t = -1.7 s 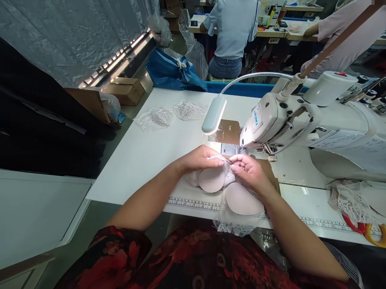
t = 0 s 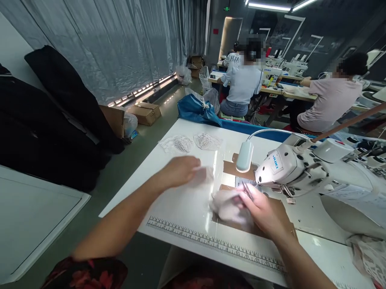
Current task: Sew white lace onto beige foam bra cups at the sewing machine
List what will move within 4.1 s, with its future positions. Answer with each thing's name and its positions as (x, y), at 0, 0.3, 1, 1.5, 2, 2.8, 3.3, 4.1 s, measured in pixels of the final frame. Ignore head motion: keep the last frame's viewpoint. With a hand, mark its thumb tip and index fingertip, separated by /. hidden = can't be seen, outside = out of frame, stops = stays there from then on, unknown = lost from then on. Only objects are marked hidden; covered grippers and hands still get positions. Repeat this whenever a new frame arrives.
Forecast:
joined pair of lace bra cups: (216, 193) (193, 140) (197, 142) stops
black thread snips: (249, 192) (291, 215) outside outside outside (320, 251) (290, 236) (267, 257)
beige bra cup with white lace: hidden hidden hidden outside (282, 235) (196, 189) (189, 189) (201, 189)
beige bra cup with white lace: hidden hidden hidden hidden (290, 254) (267, 229) (258, 226) (238, 234)
left hand: (192, 171)/(198, 170) (179, 137)/(182, 133) (210, 189)/(215, 180) (272, 234)/(275, 225) (270, 235)/(283, 243) (199, 189)/(198, 183) (187, 193)/(194, 189) (238, 224)/(240, 225)
right hand: (241, 191)/(236, 193) (213, 149)/(206, 141) (369, 259)/(378, 253) outside (352, 264)/(339, 245) (257, 250)/(244, 240) (278, 235)/(275, 217) (258, 253)/(256, 249)

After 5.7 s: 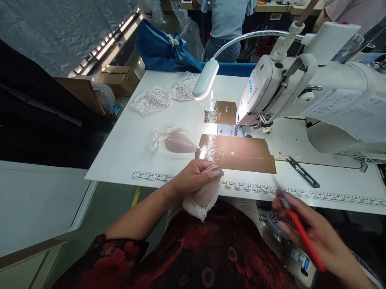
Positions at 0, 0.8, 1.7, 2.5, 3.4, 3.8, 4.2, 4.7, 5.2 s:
red and yellow scissors: (296, 221) (237, 195) (239, 195) (244, 190) (245, 194) (243, 200) (239, 201) (240, 201) (273, 170)
beige bra cup with white lace: (175, 141) (175, 141) (175, 141) (175, 141) (184, 186) (195, 193) (198, 193) (198, 193) (166, 169)
beige bra cup with white lace: (203, 195) (199, 195) (200, 194) (193, 193) (169, 202) (185, 209) (189, 210) (190, 209) (155, 183)
left hand: (221, 172)/(218, 180) (216, 173)/(216, 180) (215, 171)/(211, 180) (205, 163)/(207, 177) (205, 178)/(201, 182) (214, 180)/(213, 187) (217, 179)/(220, 186) (217, 179)/(217, 187) (185, 153)/(184, 159)
right hand: (283, 224)/(278, 197) (226, 200)/(225, 183) (228, 198)/(227, 182) (232, 189)/(231, 179) (234, 197)/(232, 183) (233, 206)/(231, 185) (230, 206)/(227, 188) (230, 202)/(227, 192) (271, 175)/(274, 162)

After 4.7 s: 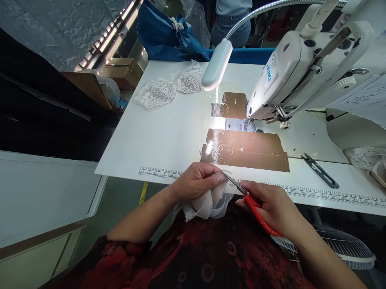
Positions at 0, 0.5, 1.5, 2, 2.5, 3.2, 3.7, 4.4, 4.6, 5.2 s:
red and yellow scissors: (250, 201) (286, 168) (301, 167) hidden hidden (310, 169) stops
beige bra cup with white lace: (206, 193) (172, 167) (156, 139) (160, 133) (155, 161) (259, 172) (249, 184) (250, 192) (252, 182) (248, 183)
beige bra cup with white lace: (198, 208) (161, 180) (163, 131) stops
left hand: (226, 178)/(226, 186) (192, 150)/(190, 156) (193, 163)/(199, 157) (163, 136)/(161, 136) (169, 142)/(169, 151) (214, 172)/(217, 174) (232, 205)/(233, 146) (240, 171)/(235, 175) (241, 191)/(239, 197) (237, 172)/(235, 171)
right hand: (239, 201)/(236, 190) (284, 173)/(287, 160) (237, 210)/(221, 202) unknown

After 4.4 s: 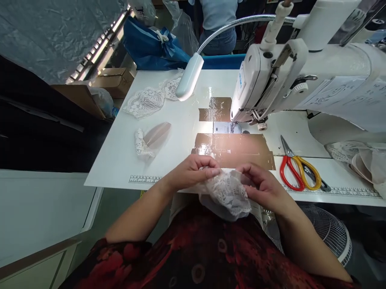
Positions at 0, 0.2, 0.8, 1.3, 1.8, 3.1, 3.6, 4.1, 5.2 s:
beige bra cup with white lace: (228, 193) (228, 184) (226, 185) (219, 186) (222, 188) (213, 138) (218, 135) (217, 130) (193, 139)
beige bra cup with white lace: (152, 140) (152, 140) (152, 140) (152, 140) (152, 140) (152, 140) (152, 140) (152, 140) (143, 154)
left hand: (222, 174)/(219, 178) (219, 193)/(219, 199) (220, 175)/(218, 174) (222, 184)/(222, 176) (224, 175)/(219, 178) (234, 148)/(227, 150) (229, 135)/(232, 133) (228, 133)/(231, 128) (131, 145)/(136, 147)
right hand: (239, 188)/(234, 177) (238, 178)/(237, 156) (227, 184)/(230, 189) (227, 179)/(228, 185) (227, 175)/(226, 171) (239, 145)/(231, 147) (241, 142)/(230, 137) (242, 144)/(230, 137) (226, 152)/(222, 143)

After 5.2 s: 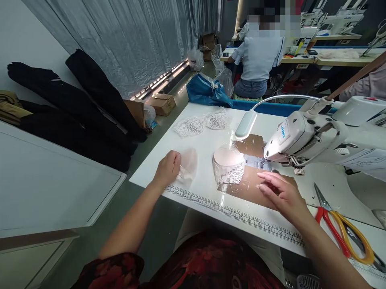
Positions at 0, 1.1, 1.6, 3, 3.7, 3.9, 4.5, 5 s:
beige bra cup with white lace: (229, 165) (192, 159) stops
beige bra cup with white lace: (186, 167) (275, 206) (246, 221) (250, 211) (253, 204) (254, 204) (248, 214) (251, 215)
left hand: (179, 157)/(180, 160) (216, 183)/(214, 168) (233, 188)/(233, 192) (237, 208)/(237, 204) (247, 201)/(251, 190) (250, 221)/(252, 207) (247, 219)/(247, 214) (255, 208)/(251, 214)
right hand: (260, 185)/(255, 175) (266, 219)/(259, 211) (254, 222)/(249, 217) (265, 203)/(262, 192) (258, 202)/(256, 203) (266, 198)/(267, 200) (252, 207)/(250, 209) (257, 202)/(261, 208)

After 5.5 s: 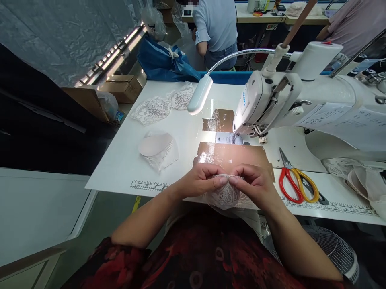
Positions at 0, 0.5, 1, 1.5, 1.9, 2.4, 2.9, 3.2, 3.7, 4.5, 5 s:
beige bra cup with white lace: (224, 193) (194, 134) (215, 141) (216, 142) (217, 140) (218, 135) (218, 166) (219, 165) (221, 163) (218, 159) (220, 154)
left hand: (230, 181)/(226, 187) (203, 133)/(197, 141) (234, 153)/(229, 158) (232, 147)/(234, 143) (231, 143)/(234, 141) (221, 143)/(229, 138) (219, 147)/(225, 142) (228, 150)/(220, 145) (224, 149)/(227, 148) (224, 153)/(233, 144) (224, 156)/(225, 155)
right hand: (228, 178)/(231, 182) (253, 161)/(249, 159) (241, 156)/(233, 159) (241, 155)/(231, 147) (242, 156)/(231, 147) (243, 154)/(233, 148) (241, 160)/(231, 158) (241, 159)/(232, 159) (243, 160)/(235, 161) (241, 156)/(233, 151) (245, 155)/(236, 152)

